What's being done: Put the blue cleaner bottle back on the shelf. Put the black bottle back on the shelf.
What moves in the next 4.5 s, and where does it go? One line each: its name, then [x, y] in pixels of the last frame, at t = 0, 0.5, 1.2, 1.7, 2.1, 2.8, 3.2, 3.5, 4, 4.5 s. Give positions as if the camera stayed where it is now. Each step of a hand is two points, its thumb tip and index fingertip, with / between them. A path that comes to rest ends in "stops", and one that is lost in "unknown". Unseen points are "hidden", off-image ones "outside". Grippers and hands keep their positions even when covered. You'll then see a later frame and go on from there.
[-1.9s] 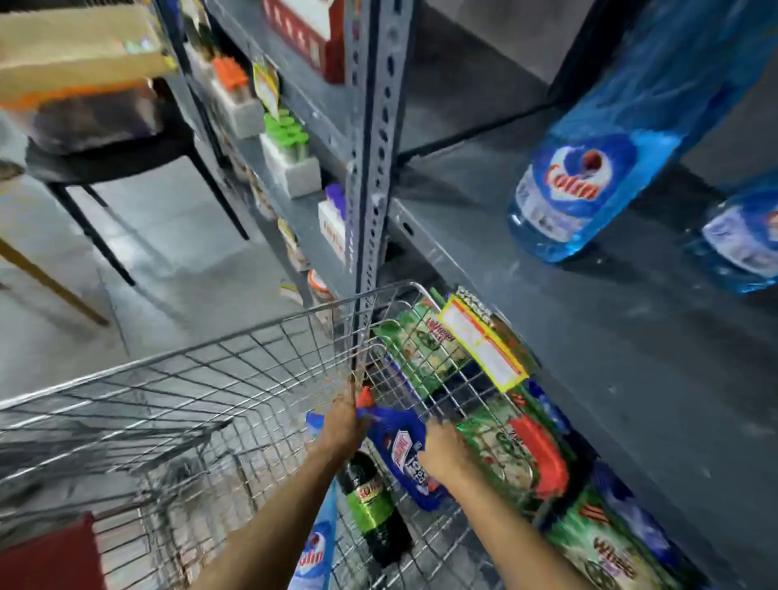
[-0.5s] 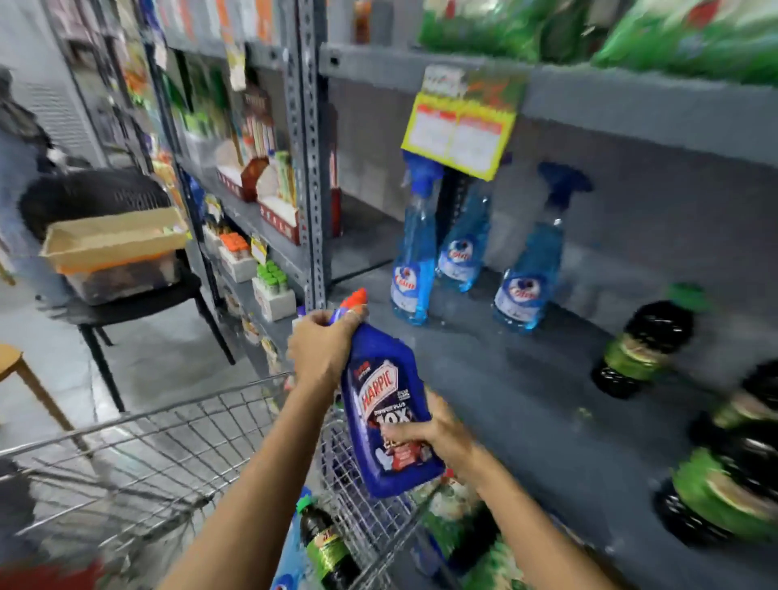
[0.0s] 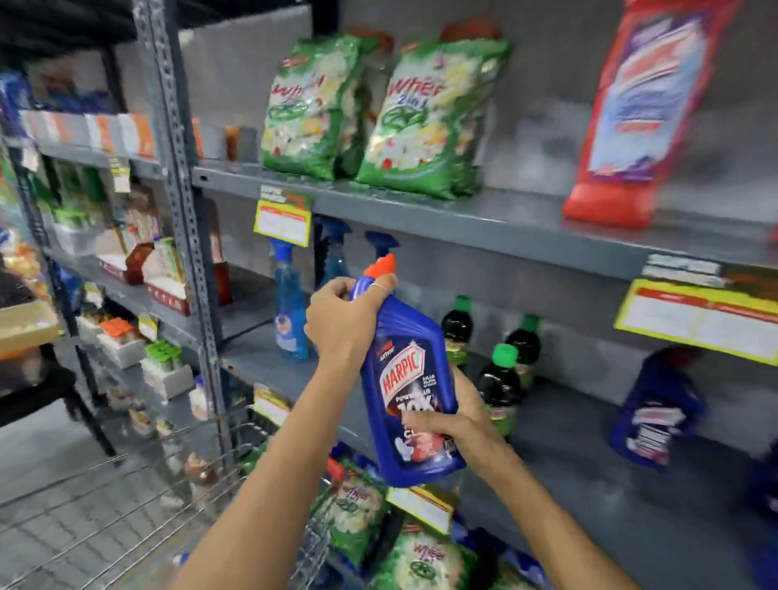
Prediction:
blue Harpic cleaner bottle: [407, 383] [582, 470] [664, 463] stops
black Sunny bottle with green cap: outside outside outside outside outside outside outside outside [224, 503] [269, 405]
left hand: [396, 279]/[375, 309] [605, 385]/[576, 388] [702, 412]/[665, 389] [599, 412]/[579, 413] [373, 405]/[365, 427] [214, 514]/[208, 527] [221, 553]/[207, 584] [223, 552]/[208, 576] [211, 458]/[201, 474] [267, 336]/[253, 349]
right hand: [409, 433]/[413, 379] [565, 510]/[585, 462] [636, 493]/[673, 472] [601, 502]/[634, 520] [403, 495]/[418, 499] [238, 520]/[236, 515] outside/[249, 583] outside/[251, 583] [210, 530]/[232, 516] [249, 438]/[290, 410]

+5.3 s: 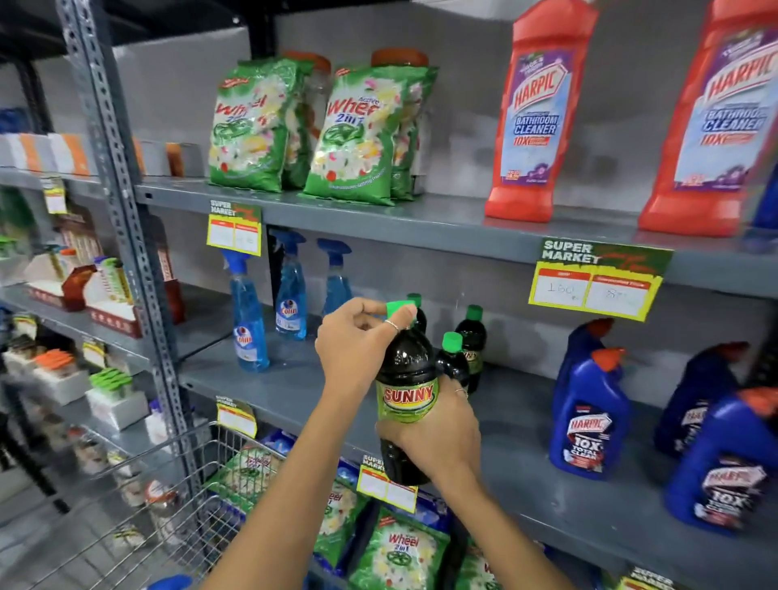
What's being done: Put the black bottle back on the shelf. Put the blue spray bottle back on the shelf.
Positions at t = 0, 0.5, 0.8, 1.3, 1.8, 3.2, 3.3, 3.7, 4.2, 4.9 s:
black Sunny bottle with green cap: [407, 392] [387, 393] [382, 375] [391, 365] stops
blue Colin spray bottle: hidden hidden hidden hidden hidden outside outside outside [152, 525] [266, 431]
left hand: [410, 304]/[393, 312] [398, 352]/[394, 342] [387, 342]/[383, 332] [395, 335]/[394, 323] [370, 345]/[364, 340] outside outside outside [176, 560]/[166, 571] [289, 467]/[277, 453]
right hand: [379, 426]/[415, 390] [357, 410]/[401, 400] [359, 392]/[397, 388] [366, 388]/[406, 380] [356, 426]/[392, 400] outside outside outside [146, 516]/[167, 499] [241, 390]/[275, 377]

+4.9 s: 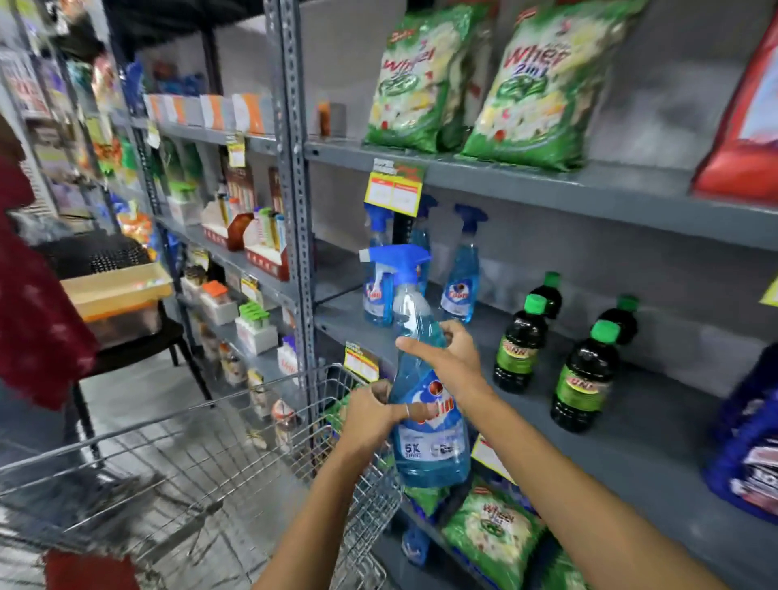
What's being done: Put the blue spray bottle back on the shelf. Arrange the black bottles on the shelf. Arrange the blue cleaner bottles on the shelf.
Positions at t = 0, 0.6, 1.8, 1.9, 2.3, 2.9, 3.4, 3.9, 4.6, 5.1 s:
blue Colin spray bottle: [422, 383] [438, 331] [437, 292] [438, 295] [433, 295] stops
left hand: [434, 420]/[422, 405] [434, 361]/[426, 354] [385, 331]/[379, 317] [390, 323]/[372, 309] [391, 317]/[375, 301] [389, 317]/[367, 306] [459, 342]/[458, 333] [521, 384]/[503, 368] [520, 372]/[490, 335] [622, 444]/[630, 417]
right hand: [397, 341]/[426, 335] [427, 308]/[458, 305] [425, 339]/[440, 327] [426, 347]/[438, 337] [424, 346]/[438, 338] [426, 348]/[448, 329] [520, 378]/[521, 375] [547, 404]/[601, 412] [552, 401]/[611, 402] [764, 514]/outside

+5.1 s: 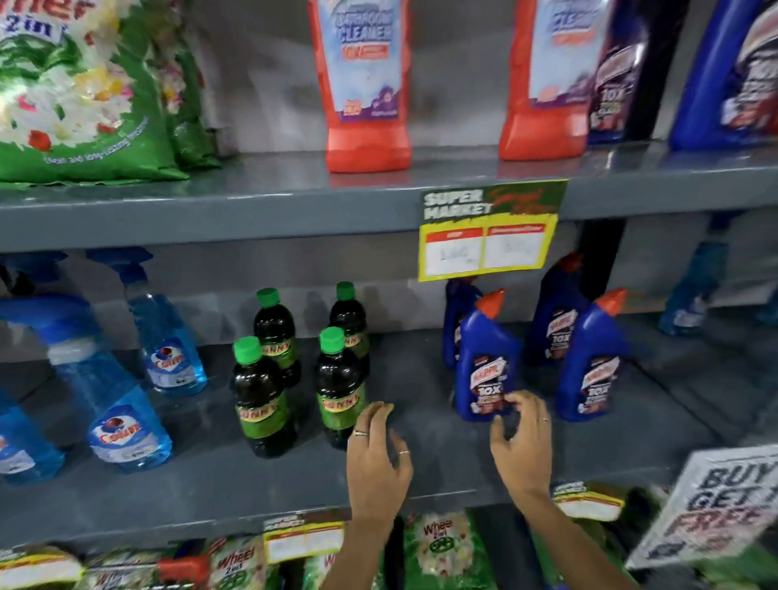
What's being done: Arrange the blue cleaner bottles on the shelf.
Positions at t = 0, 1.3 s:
left hand: [395, 440]/[390, 409] [524, 401]/[452, 382]
right hand: [496, 422]/[506, 400] [554, 409]/[614, 381]

